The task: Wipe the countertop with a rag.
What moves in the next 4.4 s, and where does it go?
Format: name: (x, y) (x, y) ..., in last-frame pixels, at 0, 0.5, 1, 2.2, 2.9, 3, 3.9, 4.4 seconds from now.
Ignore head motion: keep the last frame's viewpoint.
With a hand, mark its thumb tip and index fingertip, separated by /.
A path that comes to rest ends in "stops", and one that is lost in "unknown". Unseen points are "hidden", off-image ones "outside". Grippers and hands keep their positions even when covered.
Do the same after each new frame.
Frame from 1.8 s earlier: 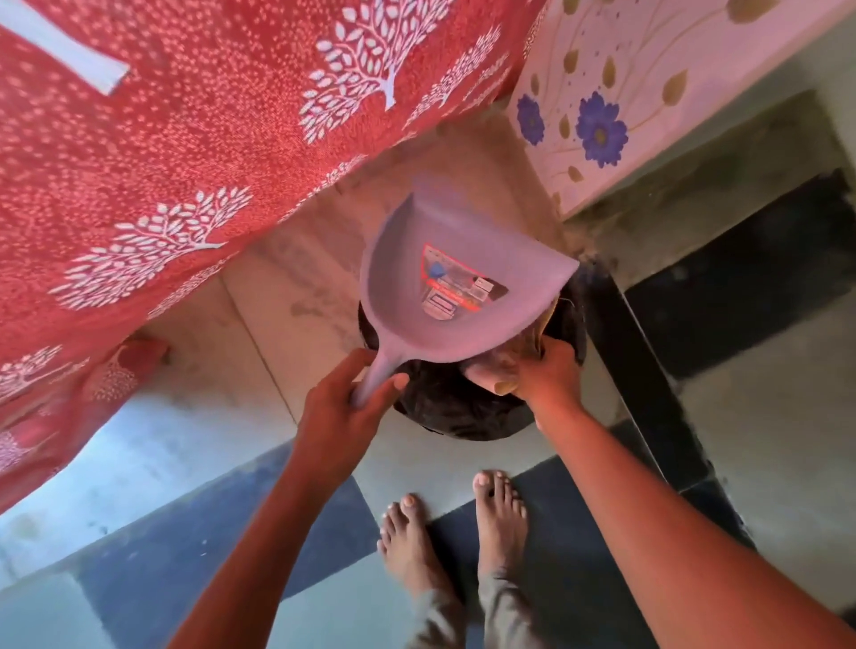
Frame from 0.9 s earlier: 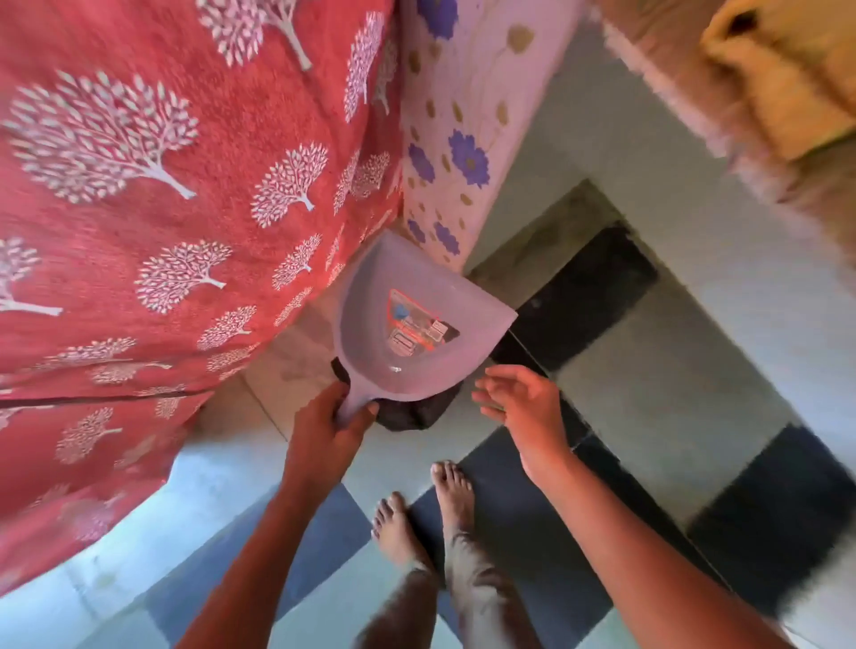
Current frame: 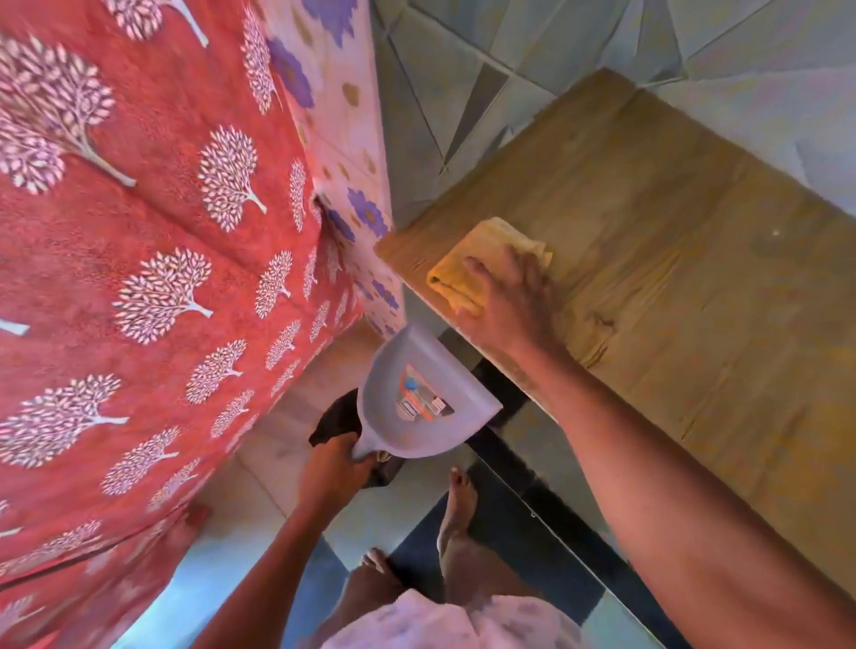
lavender plastic dustpan: (419, 397) (451, 376) (459, 381) (518, 421) (534, 427) (536, 432) (559, 454) (581, 471)
yellow rag: (484, 265) (644, 252) (526, 265) (760, 230) (601, 423) (640, 392) (624, 413) (712, 369)
left hand: (372, 458)/(363, 460) (403, 440)/(405, 450) (427, 438)/(432, 442) (494, 462)/(494, 469) (516, 469)/(510, 460) (518, 471)/(511, 465) (541, 499)/(538, 496) (557, 523)/(558, 519)
right hand: (462, 314)/(473, 264) (669, 282)/(679, 240) (543, 280)/(540, 249) (814, 252)/(803, 223) (655, 442)/(633, 401) (705, 403)/(686, 362) (700, 444)/(672, 410) (749, 398)/(751, 359)

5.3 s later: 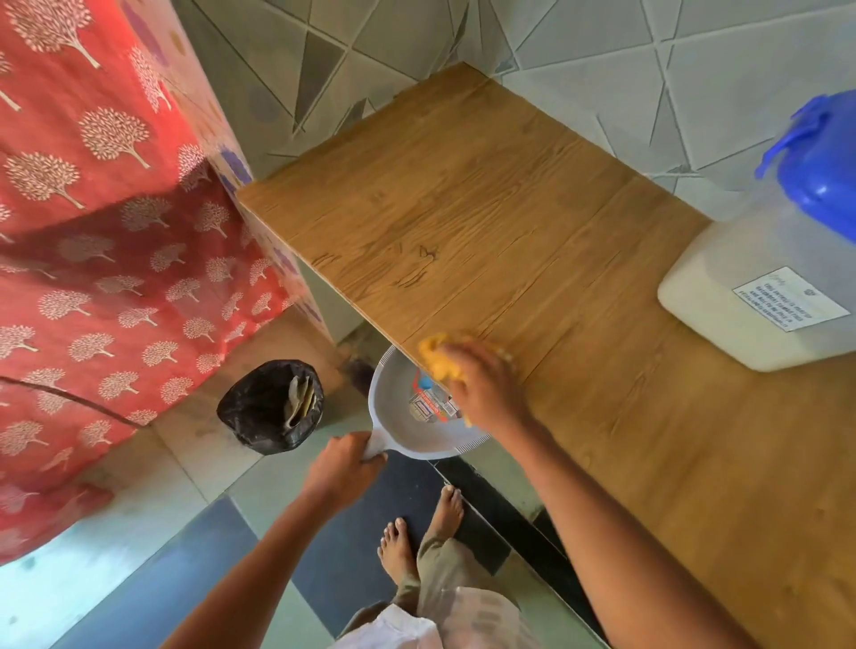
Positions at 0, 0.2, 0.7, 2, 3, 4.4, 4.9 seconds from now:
lavender plastic dustpan: (423, 404) (424, 407) (398, 380) (478, 453) (518, 506) (608, 574) (646, 614)
yellow rag: (449, 360) (460, 363) (401, 331) (586, 342) (593, 515) (693, 507) outside
left hand: (381, 459)/(374, 462) (383, 459)/(376, 461) (369, 436)/(361, 434) (449, 511)/(447, 514) (500, 578)/(485, 584) outside outside
right hand: (456, 381)/(441, 351) (475, 367)/(458, 337) (414, 352)/(386, 333) (587, 365)/(588, 332) (589, 509)/(575, 493) (684, 551)/(667, 511) outside

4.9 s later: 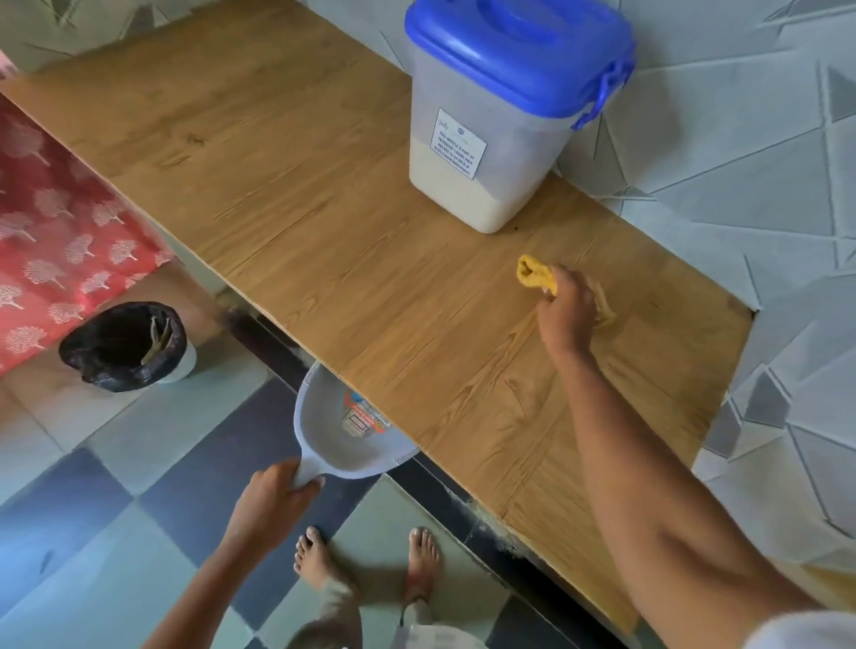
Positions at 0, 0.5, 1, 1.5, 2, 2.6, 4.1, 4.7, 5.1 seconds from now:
lavender plastic dustpan: (353, 423) (378, 446) (404, 469) (406, 463) (420, 485) (437, 500) (319, 448) (66, 333) (39, 306)
yellow rag: (546, 278) (439, 373) (475, 380) (568, 224) (443, 461) (481, 479) (329, 413) (58, 272) (82, 264)
left hand: (316, 481)/(301, 498) (338, 508)/(323, 525) (372, 531)/(361, 550) (381, 521)/(371, 536) (395, 550)/(385, 560) (415, 567)/(408, 578) (295, 533)/(274, 558) (44, 403)/(28, 414) (21, 347)/(17, 358)
right hand: (549, 296)/(551, 269) (461, 393)/(453, 356) (485, 409)/(469, 376) (581, 243)/(582, 223) (483, 481)/(452, 443) (501, 518)/(477, 480) (331, 400)/(327, 367) (59, 264)/(45, 241) (79, 257)/(81, 246)

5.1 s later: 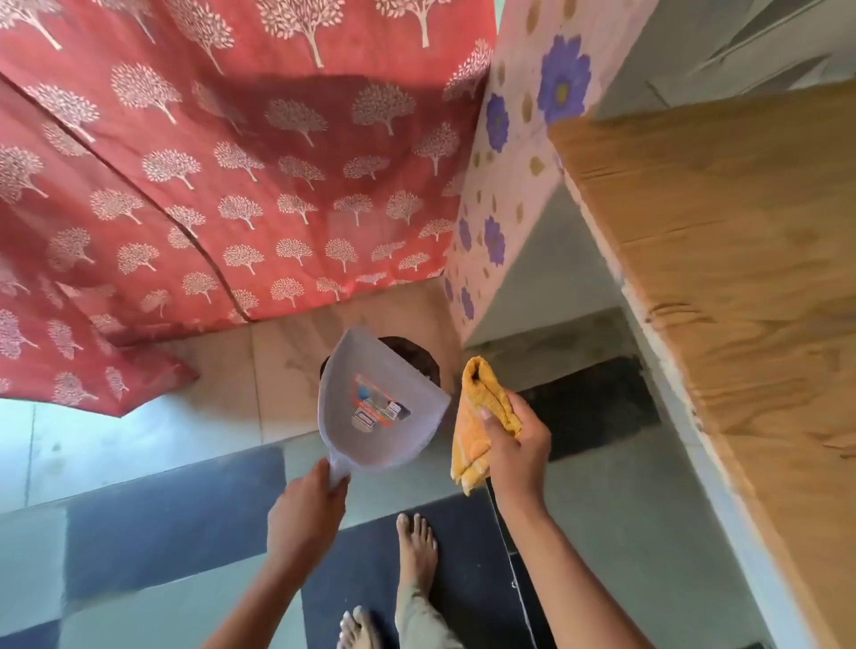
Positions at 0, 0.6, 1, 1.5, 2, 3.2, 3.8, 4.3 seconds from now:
lavender plastic dustpan: (377, 403) (370, 359) (370, 354) (396, 377) (386, 388) (407, 386) stops
yellow rag: (480, 419) (453, 408) (435, 387) (440, 390) (431, 390) (527, 297) (801, 251) (805, 254)
left hand: (343, 469)/(331, 481) (336, 417)/(340, 385) (333, 399)/(335, 393) (362, 408)/(359, 404) (348, 414)/(337, 409) (462, 258)/(478, 268) (730, 230)/(705, 228) (794, 278)/(754, 202)
right hand: (484, 409)/(489, 386) (455, 400)/(460, 386) (438, 381)/(438, 365) (441, 382)/(446, 372) (434, 385)/(434, 372) (666, 272)/(649, 254) outside outside

